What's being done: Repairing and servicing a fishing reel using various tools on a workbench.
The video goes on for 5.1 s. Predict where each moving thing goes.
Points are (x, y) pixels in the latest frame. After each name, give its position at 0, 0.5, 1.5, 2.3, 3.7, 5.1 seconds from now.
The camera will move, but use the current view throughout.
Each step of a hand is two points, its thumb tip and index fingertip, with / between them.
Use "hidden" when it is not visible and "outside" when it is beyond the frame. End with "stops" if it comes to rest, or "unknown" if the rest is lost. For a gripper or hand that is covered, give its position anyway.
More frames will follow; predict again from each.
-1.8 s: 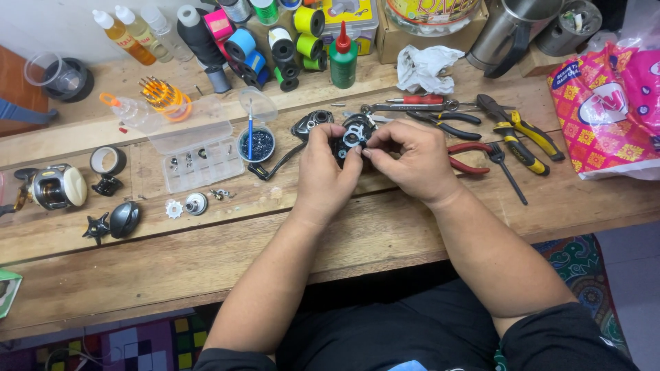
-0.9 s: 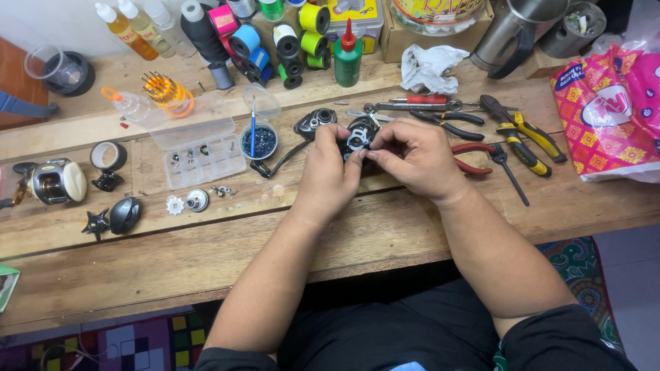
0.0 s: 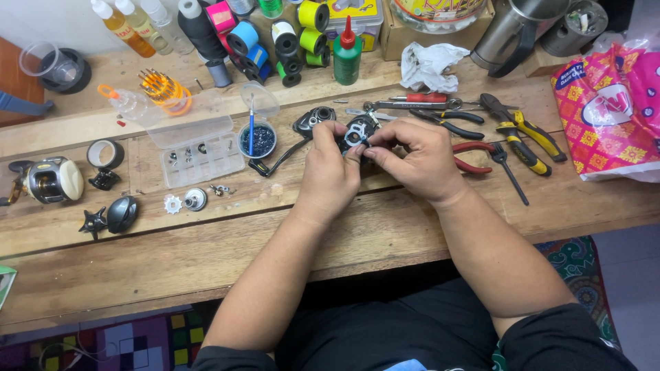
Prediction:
black open fishing reel body: (357, 135) (357, 135) (358, 139) (361, 147) (362, 150) (349, 139)
left hand: (360, 146)/(342, 131) (361, 146)/(344, 130) (359, 145)/(355, 128) (366, 153)/(356, 128) (373, 171)/(353, 144) (356, 155)/(328, 124)
right hand: (370, 147)/(373, 144) (368, 151)/(371, 148) (381, 136)/(379, 111) (381, 135)/(378, 124) (380, 139)/(369, 114) (379, 145)/(370, 127)

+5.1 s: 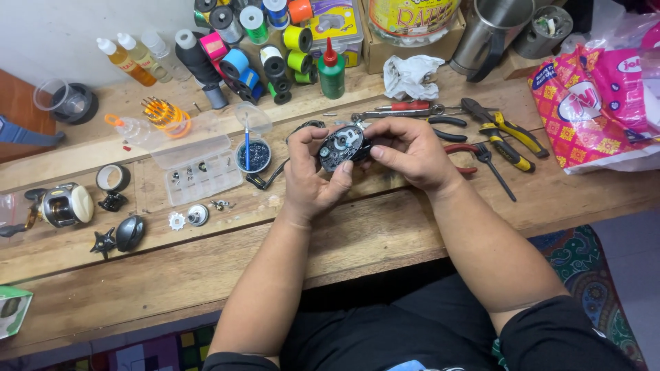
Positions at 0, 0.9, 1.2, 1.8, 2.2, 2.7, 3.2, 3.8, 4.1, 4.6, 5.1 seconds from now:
left hand: (350, 162)/(322, 134) (346, 162)/(318, 135) (347, 162)/(319, 134) (343, 166)/(316, 136) (341, 165)/(314, 133) (342, 162)/(313, 132) (343, 164)/(316, 133) (344, 165)/(316, 133) (345, 165)/(319, 134) (355, 174)/(331, 137) (357, 176)/(339, 136)
right hand: (371, 152)/(363, 136) (369, 150)/(361, 133) (368, 150)/(360, 134) (369, 155)/(362, 136) (366, 156)/(358, 137) (364, 158)/(357, 138) (365, 157)/(359, 137) (366, 157)/(359, 139) (365, 158)/(357, 142) (360, 166)/(357, 148) (362, 161)/(360, 149)

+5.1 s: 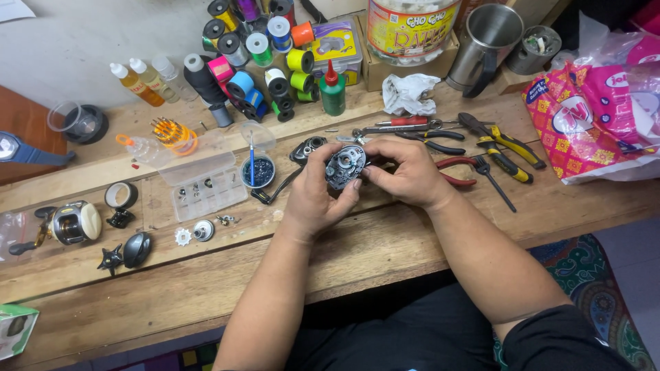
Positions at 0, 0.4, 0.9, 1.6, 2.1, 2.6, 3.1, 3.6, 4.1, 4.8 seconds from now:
black open fishing reel body: (345, 165) (347, 163) (343, 164) (342, 165) (334, 164) (321, 147) (321, 129) (316, 113) stops
left hand: (358, 183)/(339, 145) (358, 179)/(356, 165) (352, 181)/(351, 168) (350, 181)/(350, 169) (338, 179)/(334, 161) (330, 161)/(313, 130) (327, 146)/(325, 106) (322, 130)/(323, 95) (317, 129)/(319, 95) (322, 129)/(321, 93)
right hand: (362, 168)/(360, 157) (363, 166)/(361, 156) (360, 169)/(357, 153) (361, 173)/(361, 159) (369, 159)/(363, 144) (381, 139)/(379, 128) (384, 138)/(383, 129) stops

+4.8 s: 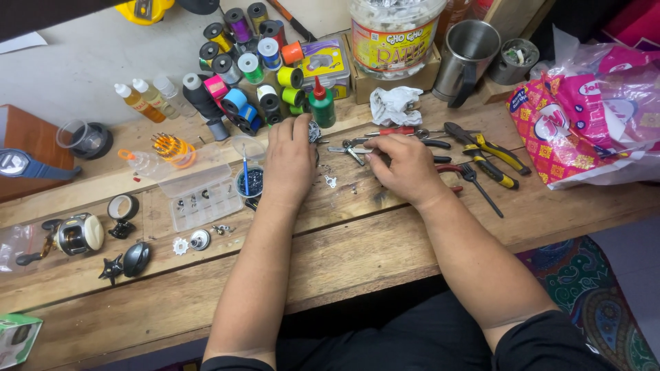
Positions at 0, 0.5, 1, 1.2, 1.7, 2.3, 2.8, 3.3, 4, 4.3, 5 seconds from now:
left hand: (312, 148)/(308, 115) (309, 139)/(299, 110) (317, 141)/(302, 111) (326, 154)/(314, 129) (319, 200)/(309, 181) (314, 197)/(303, 180) stops
right hand: (370, 157)/(369, 147) (370, 158)/(367, 147) (369, 158)/(365, 146) (367, 160)/(363, 148) (349, 174)/(347, 161) (351, 178)/(352, 168) (356, 175)/(355, 168) (354, 177)/(358, 169) (358, 175)/(363, 167) stops

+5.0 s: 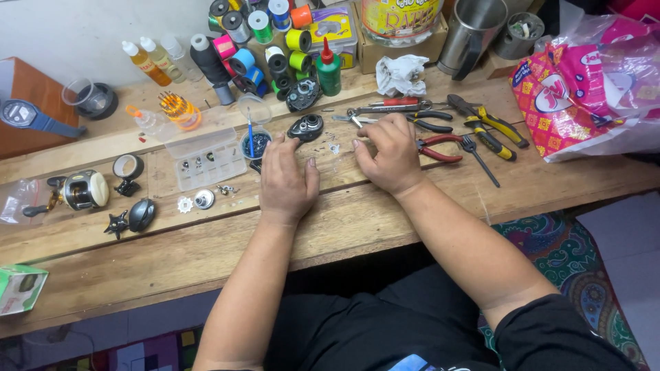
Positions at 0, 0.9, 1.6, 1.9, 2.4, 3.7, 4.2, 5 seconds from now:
right hand: (354, 139)/(358, 134) (357, 137)/(361, 134) (355, 142)/(360, 138) (354, 143)/(360, 138) (353, 142)/(359, 138) (351, 143)/(355, 139) (336, 157)/(333, 135) (337, 153)/(331, 137)

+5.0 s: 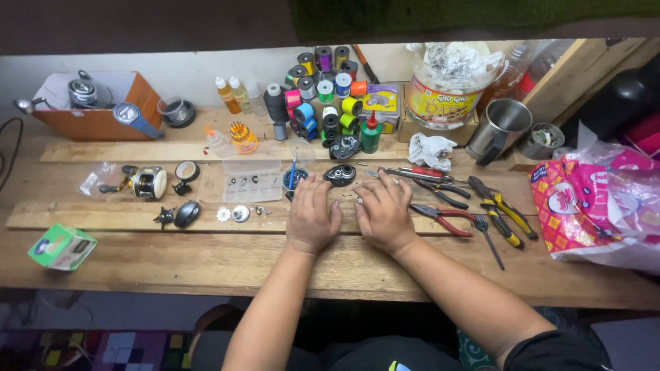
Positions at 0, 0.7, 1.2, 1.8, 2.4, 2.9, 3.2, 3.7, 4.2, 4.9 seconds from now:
left hand: (336, 201)/(331, 182) (327, 214)/(325, 193) (328, 216)/(326, 196) (329, 220)/(327, 197) (339, 216)/(331, 193) (345, 213)/(333, 191) (344, 211)/(332, 189) (340, 212)/(335, 192) (341, 214)/(339, 196) (335, 213)/(335, 197)
right hand: (355, 203)/(353, 188) (351, 204)/(350, 193) (355, 201)/(352, 193) (356, 202)/(353, 195) (359, 206)/(356, 199) (363, 212)/(357, 206) (362, 212)/(355, 205) (360, 206)/(357, 198) (362, 208)/(360, 201) (362, 208)/(360, 205)

